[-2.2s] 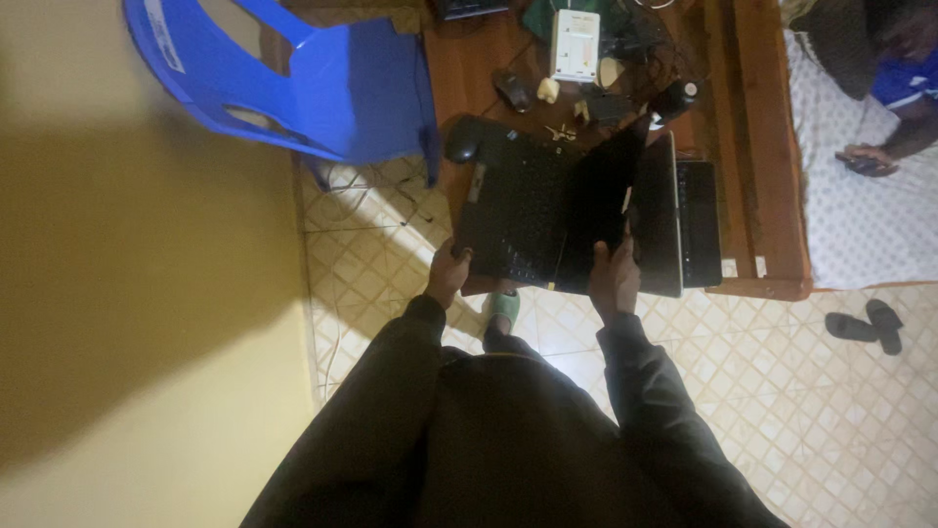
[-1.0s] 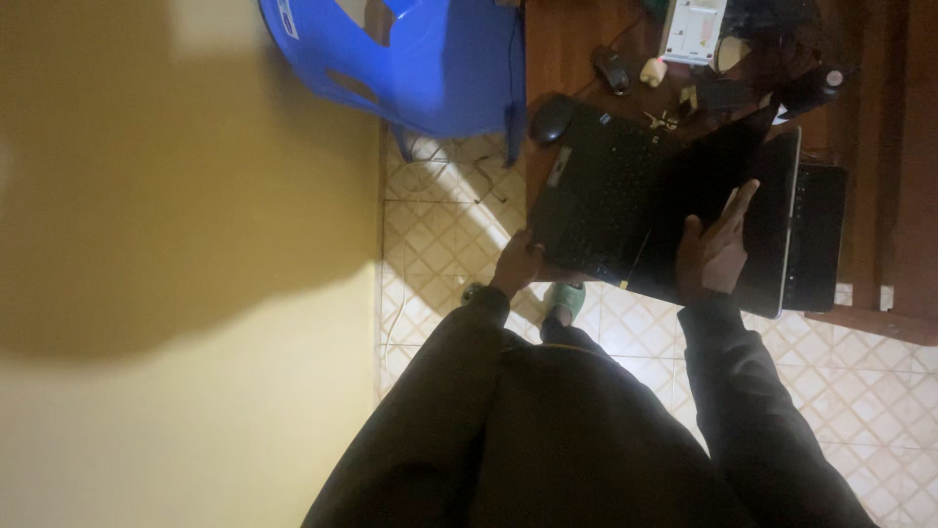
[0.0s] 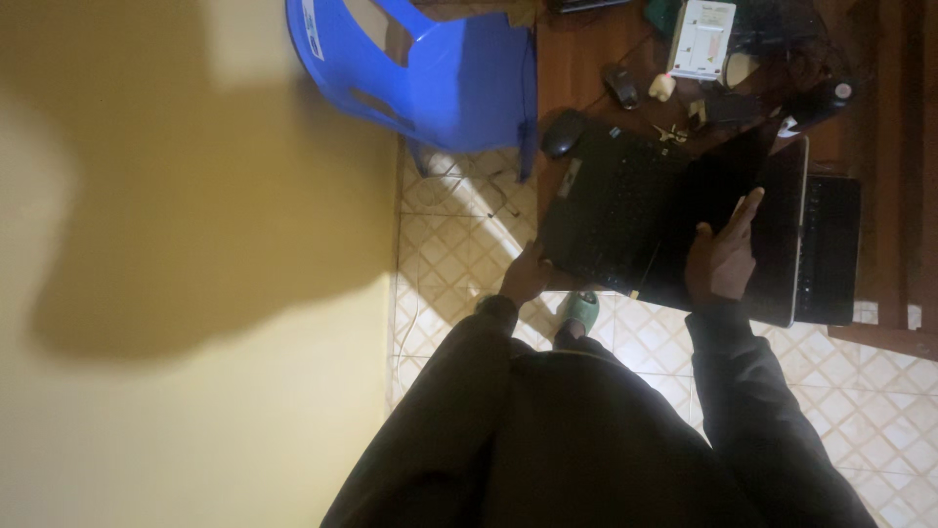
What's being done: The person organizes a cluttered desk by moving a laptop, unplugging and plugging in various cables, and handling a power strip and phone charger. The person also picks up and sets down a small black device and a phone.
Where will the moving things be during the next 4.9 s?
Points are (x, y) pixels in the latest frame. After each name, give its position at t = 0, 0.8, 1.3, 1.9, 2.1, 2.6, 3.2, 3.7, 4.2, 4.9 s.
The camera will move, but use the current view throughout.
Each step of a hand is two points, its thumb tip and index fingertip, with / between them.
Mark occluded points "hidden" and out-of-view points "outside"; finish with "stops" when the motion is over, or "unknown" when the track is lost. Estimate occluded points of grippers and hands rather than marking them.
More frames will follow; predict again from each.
black laptop: (648, 210) (638, 205) (641, 205) (644, 202) (641, 201) (633, 197) (638, 196) stops
left hand: (546, 263)/(542, 253) (546, 256)/(536, 236) (543, 261)/(535, 241) (544, 261)/(536, 241) (546, 255)/(537, 235) (547, 248)/(538, 237) (549, 253)/(536, 235) (548, 250)/(546, 237) (543, 269)/(569, 254) (543, 262)/(542, 232)
right hand: (703, 228)/(766, 188) (702, 218)/(756, 176) (706, 214)/(760, 171) (710, 215)/(764, 171) (701, 216)/(757, 170) (677, 220)/(745, 165) (685, 215)/(752, 162) (692, 222)/(760, 180) (717, 218)/(737, 204) (675, 222)/(671, 197)

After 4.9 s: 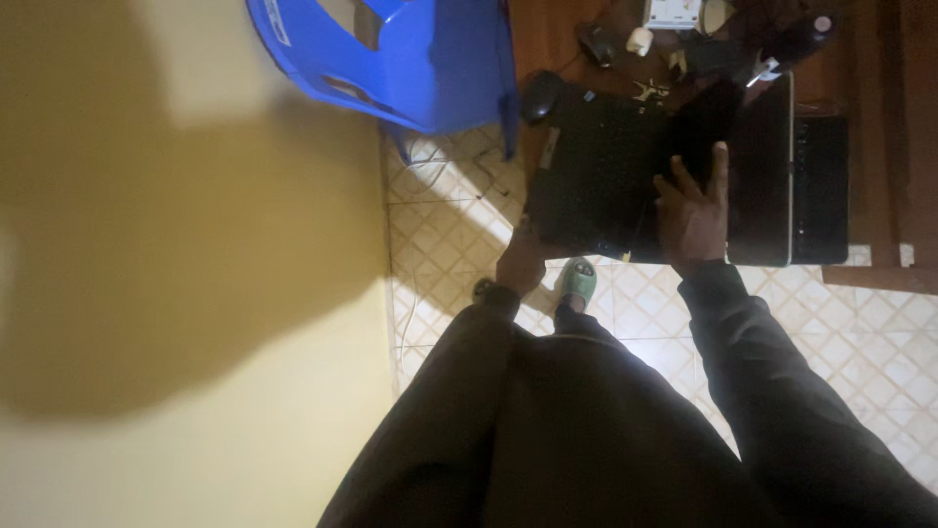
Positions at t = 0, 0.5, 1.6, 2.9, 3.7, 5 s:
black laptop: (627, 173) (620, 176) (459, 134) stops
left hand: (534, 250)/(532, 221) (651, 234)/(642, 202) (667, 241)/(664, 222) (748, 84)/(718, 80) (738, 60)/(711, 61) outside
right hand: (663, 204)/(658, 179) (664, 203)/(653, 182) (700, 218)/(665, 204) (725, 76)/(680, 87) (705, 71)/(667, 76) outside

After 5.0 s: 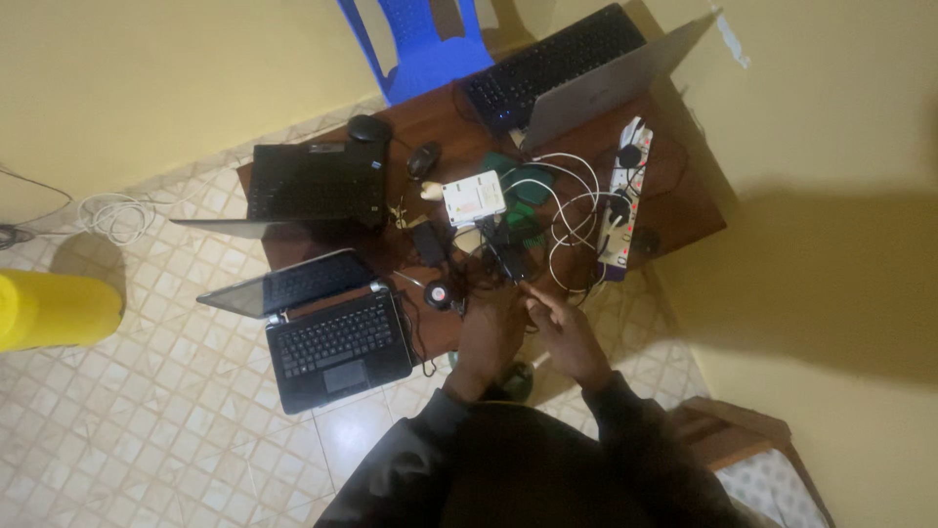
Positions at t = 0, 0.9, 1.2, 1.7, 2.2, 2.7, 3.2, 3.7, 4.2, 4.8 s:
white power strip: (624, 198) (624, 198) (624, 198) (630, 179) (633, 180) (628, 185) (634, 179) (637, 180) (631, 182) (643, 170)
left hand: (523, 307)/(524, 298) (589, 256)/(583, 248) (617, 247)/(608, 238) (620, 233)/(609, 237) (602, 222)/(596, 209) (576, 221)/(572, 222) (576, 224)/(572, 220) (591, 226)/(588, 222) (599, 227)/(589, 226) (617, 221)/(619, 208)
right hand: (533, 305)/(524, 286) (602, 247)/(591, 241) (647, 228)/(630, 224) (634, 221)/(633, 198) (627, 206)/(637, 191) (626, 201)/(623, 192) (614, 209)/(613, 196) (626, 208)/(621, 201) (641, 199)/(633, 197) (644, 252)/(636, 250)

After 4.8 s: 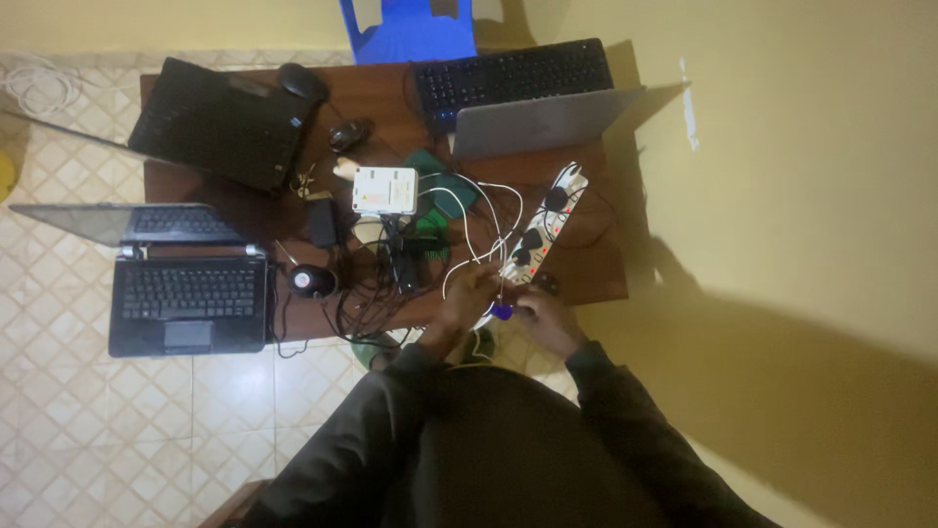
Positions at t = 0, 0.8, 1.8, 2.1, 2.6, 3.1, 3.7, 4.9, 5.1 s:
white phone charger with cable: (481, 246) (500, 252) (480, 246) (493, 258) (501, 242) (502, 236) (535, 237) (449, 231) (469, 192)
left hand: (499, 276)/(506, 264) (501, 268)/(516, 262) (404, 264)/(405, 245) (430, 271)/(434, 256) (488, 302)/(494, 290) (429, 268)/(431, 253) (369, 269)/(369, 255) (393, 263)/(397, 251) (390, 262)/(393, 253)
right hand: (514, 316)/(508, 311) (545, 288)/(521, 272) (546, 282)/(549, 277) (567, 250)/(560, 240) (595, 240)/(583, 230) (648, 232)/(636, 224) (787, 211)/(780, 189) (431, 191)/(438, 160) (400, 210)/(409, 155)

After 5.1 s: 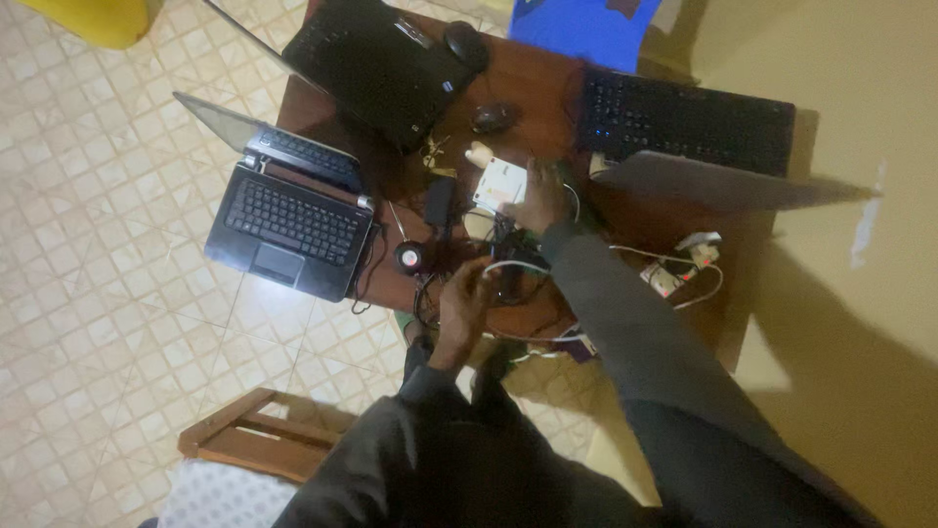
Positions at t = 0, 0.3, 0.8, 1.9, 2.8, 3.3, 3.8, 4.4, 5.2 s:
white phone charger with cable: (616, 252) (600, 251) (617, 251) (574, 264) (612, 270) stops
black power brick: (507, 279) (507, 279) (507, 279) (507, 279) (497, 277) (519, 269) (514, 259) (514, 262) (515, 267)
black charger cable: (428, 301) (428, 301) (428, 301) (428, 301) (448, 309) (462, 299) (517, 290) (563, 278) (627, 232)
left hand: (487, 275)/(489, 263) (487, 286)/(489, 278) (488, 270)/(488, 262) (491, 292)/(491, 278) (459, 320)/(452, 310) (484, 307)/(480, 299) (514, 297)/(506, 295) (491, 287)/(485, 286) (551, 287)/(534, 290)
right hand: (501, 210)/(531, 155) (490, 221)/(519, 165) (489, 176)/(504, 149) (516, 307)/(520, 280) (490, 292)/(470, 278) (533, 268)/(521, 259) (545, 233)/(545, 218) (619, 225)/(618, 222) (668, 223)/(669, 205)

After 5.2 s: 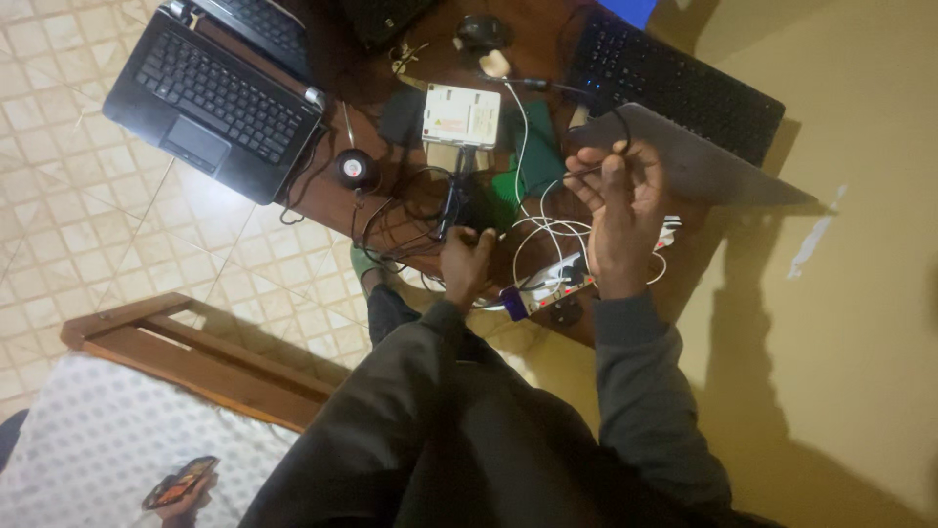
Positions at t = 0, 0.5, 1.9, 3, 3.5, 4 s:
black power brick: (456, 205) (458, 203) (469, 190) (455, 214) stops
black charger cable: (572, 173) (537, 191) (501, 264) (499, 329) (531, 478) (441, 364)
left hand: (488, 231)/(471, 234) (502, 214)/(493, 213) (480, 160)/(485, 165) (414, 257)/(422, 261) (428, 255)/(426, 240) (406, 269)/(390, 240)
right hand: (612, 160)/(618, 145) (557, 174)/(561, 165) (507, 251)/(507, 241) (591, 319)/(565, 295) (677, 511)/(646, 446) (552, 416)/(559, 370)

